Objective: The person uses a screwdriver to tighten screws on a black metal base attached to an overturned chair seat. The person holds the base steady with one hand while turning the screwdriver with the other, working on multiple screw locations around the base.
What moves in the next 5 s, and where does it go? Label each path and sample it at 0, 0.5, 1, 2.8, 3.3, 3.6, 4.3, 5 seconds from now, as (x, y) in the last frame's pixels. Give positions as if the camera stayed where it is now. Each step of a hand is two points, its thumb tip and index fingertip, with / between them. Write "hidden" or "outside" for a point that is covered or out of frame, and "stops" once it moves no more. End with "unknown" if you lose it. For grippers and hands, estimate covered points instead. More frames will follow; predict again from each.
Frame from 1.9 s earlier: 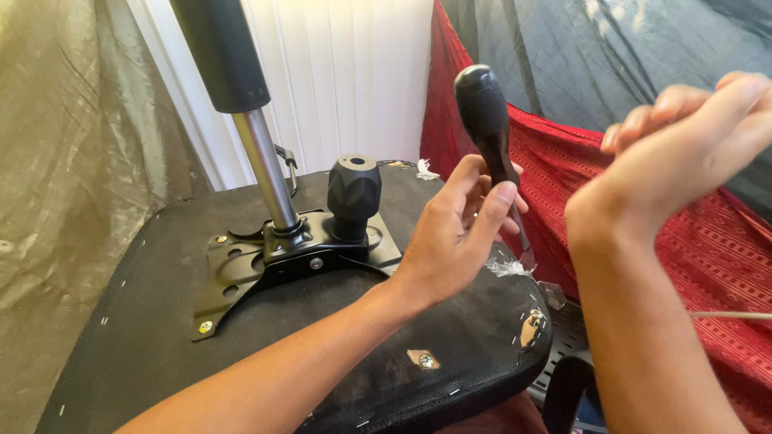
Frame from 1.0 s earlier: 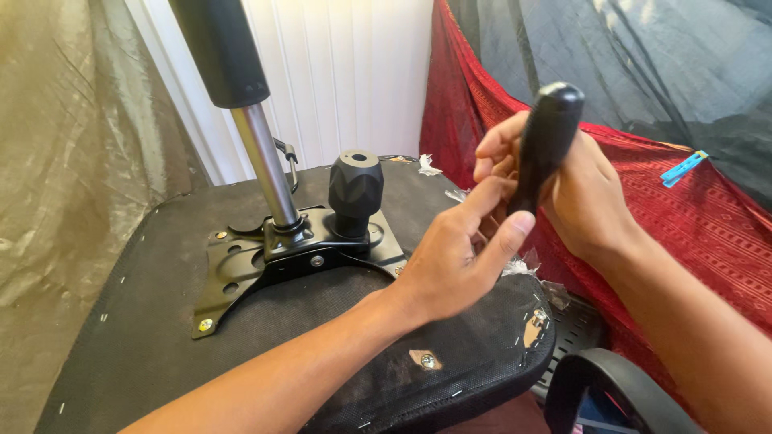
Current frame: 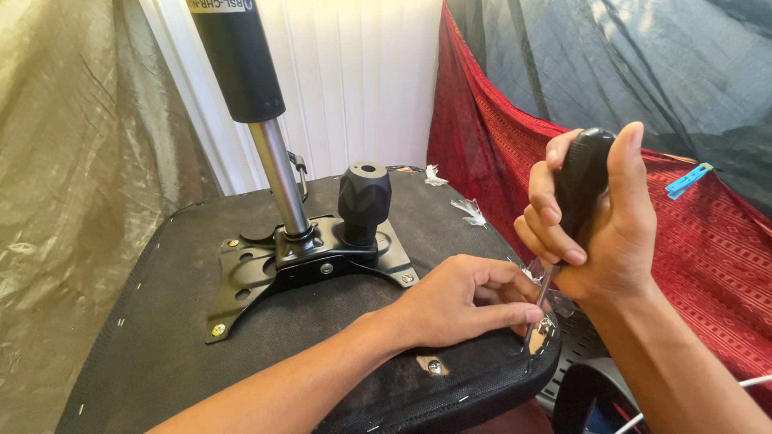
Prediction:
black-handled screwdriver: (575, 207) (567, 207) (560, 207) (554, 198) (571, 198) (583, 191) (567, 191) (569, 201)
left hand: (531, 316)/(539, 308) (529, 307)/(540, 300) (529, 304)/(538, 299) (539, 287)/(552, 287) (545, 286)/(551, 282) (545, 286)/(555, 277) (551, 312)/(560, 298) (546, 312)/(559, 301)
right hand: (651, 129)/(561, 168) (642, 129)/(555, 169) (617, 133)/(536, 159) outside (517, 99)/(538, 85) (618, 62)/(565, 98) (568, 73)/(540, 133) (583, 80)/(550, 141)

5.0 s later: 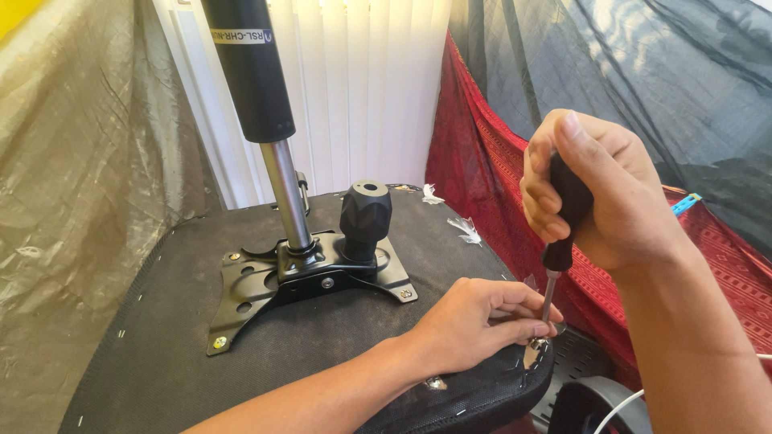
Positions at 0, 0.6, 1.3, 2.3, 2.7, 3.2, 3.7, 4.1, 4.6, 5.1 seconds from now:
black-handled screwdriver: (564, 223) (558, 219) (543, 225) (560, 204) (566, 195) (573, 190) (583, 197) (583, 195) (585, 192) (570, 204)
left hand: (543, 328)/(555, 318) (539, 322)/(552, 321) (538, 326)/(551, 321) (536, 308)/(550, 301) (538, 309)/(547, 296) (538, 306)/(545, 293) (542, 310)/(548, 298) (543, 309)/(552, 297) (541, 307)/(561, 294) (539, 311)/(554, 302)
right hand: (576, 115)/(547, 167) (586, 132)/(533, 150) (545, 147)/(521, 151) (597, 116)/(554, 127) (613, 108)/(560, 139) (632, 95)/(575, 155) (656, 89)/(588, 167) (645, 126)/(583, 162) (647, 117)/(593, 155) (595, 134)/(564, 142)

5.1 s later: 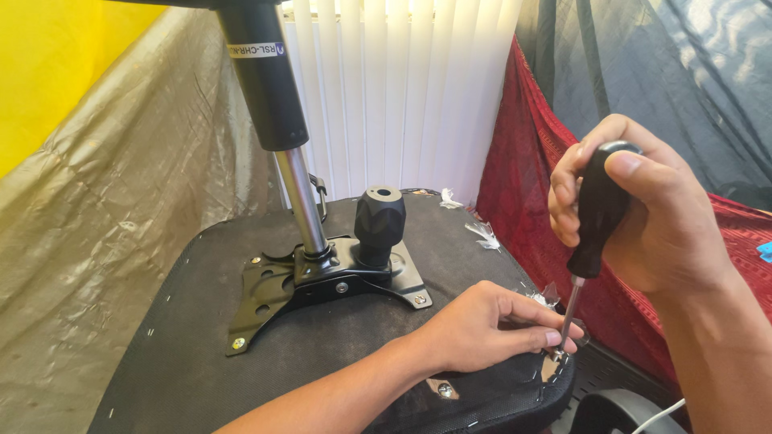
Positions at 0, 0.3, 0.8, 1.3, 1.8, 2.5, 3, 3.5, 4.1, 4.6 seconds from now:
black-handled screwdriver: (594, 229) (604, 220) (607, 235) (595, 226) (606, 227) (603, 233) (597, 234) (614, 239) (613, 233) (629, 243)
left hand: (555, 339)/(574, 331) (556, 340)/(573, 330) (557, 340)/(572, 331) (554, 339)/(572, 330) (545, 320)/(559, 317) (496, 277)/(503, 275) (515, 295)/(522, 294) stops
right hand: (621, 157)/(588, 163) (644, 140)/(595, 170) (622, 161)/(609, 171) (647, 147)/(580, 185) (668, 136)/(575, 165) (629, 160)/(595, 179) (660, 145)/(573, 201) (673, 166)/(609, 196) (681, 143)/(591, 203) (660, 180)/(623, 193)

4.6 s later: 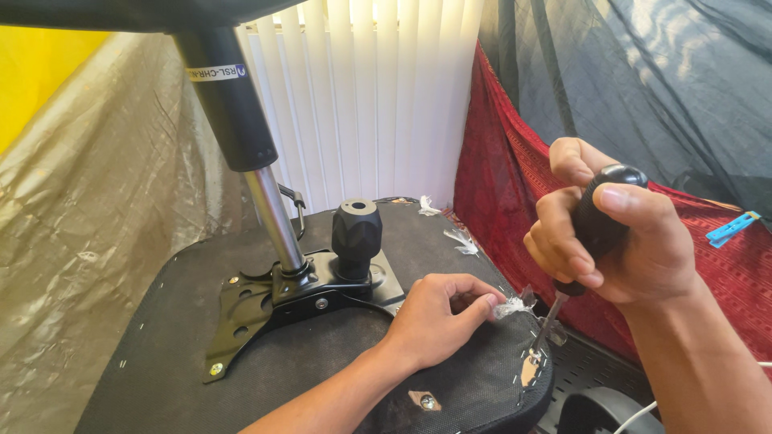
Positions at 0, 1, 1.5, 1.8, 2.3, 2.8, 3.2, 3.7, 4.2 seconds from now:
black-handled screwdriver: (590, 244) (597, 256) (587, 248) (581, 250) (581, 250) (586, 252) (590, 260) (579, 249) (579, 262)
left hand: (494, 300)/(500, 300) (497, 306)/(505, 306) (531, 371)/(534, 359) (535, 366)/(537, 356) (543, 373)/(540, 361) (536, 371)/(539, 360) (531, 364)/(534, 354) stops
right hand: (613, 181)/(582, 194) (643, 191)/(598, 215) (671, 158)/(561, 219) (645, 158)/(560, 227) (638, 164)/(563, 230) (648, 172)/(567, 227) (618, 211)/(581, 216) (656, 175)/(556, 234) (634, 208)/(569, 236)

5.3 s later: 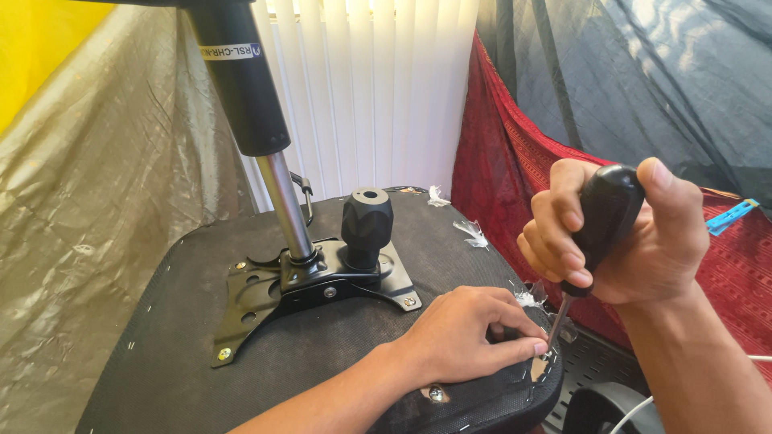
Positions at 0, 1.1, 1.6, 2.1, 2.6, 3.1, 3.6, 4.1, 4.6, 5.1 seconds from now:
black-handled screwdriver: (595, 241) (582, 232) (578, 235) (586, 236) (583, 235) (576, 236) (582, 236) stops
left hand: (541, 350)/(542, 342) (539, 348)/(542, 340) (538, 350)/(542, 343) (541, 358)/(544, 350) (540, 356)/(541, 349) (538, 355)/(541, 347) (524, 338)/(541, 334) (540, 357)/(540, 347) (534, 351)/(537, 343) (532, 354)/(539, 344)
right hand: (662, 162)/(586, 229) (639, 156)/(566, 196) (622, 165)/(563, 196) (589, 173)/(568, 190) (632, 146)/(563, 200) (623, 153)/(558, 195) (654, 157)/(549, 189) (616, 181)/(584, 191) (636, 161)/(560, 206) (629, 171)/(560, 202)

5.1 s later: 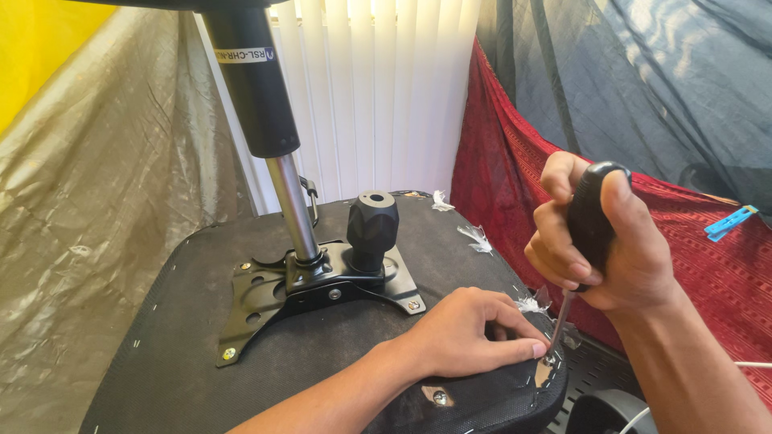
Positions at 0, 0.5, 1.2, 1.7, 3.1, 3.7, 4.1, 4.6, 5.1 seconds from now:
black-handled screwdriver: (589, 241) (588, 248) (588, 256) (584, 257) (581, 247) (583, 244) (588, 248) stops
right hand: (632, 171)/(564, 202) (639, 174)/(572, 225) (635, 198)/(572, 233) (630, 197)/(574, 232) (628, 175)/(568, 207) (640, 168)/(551, 220) (639, 176)/(576, 227) (624, 189)/(574, 228) (637, 158)/(582, 238)

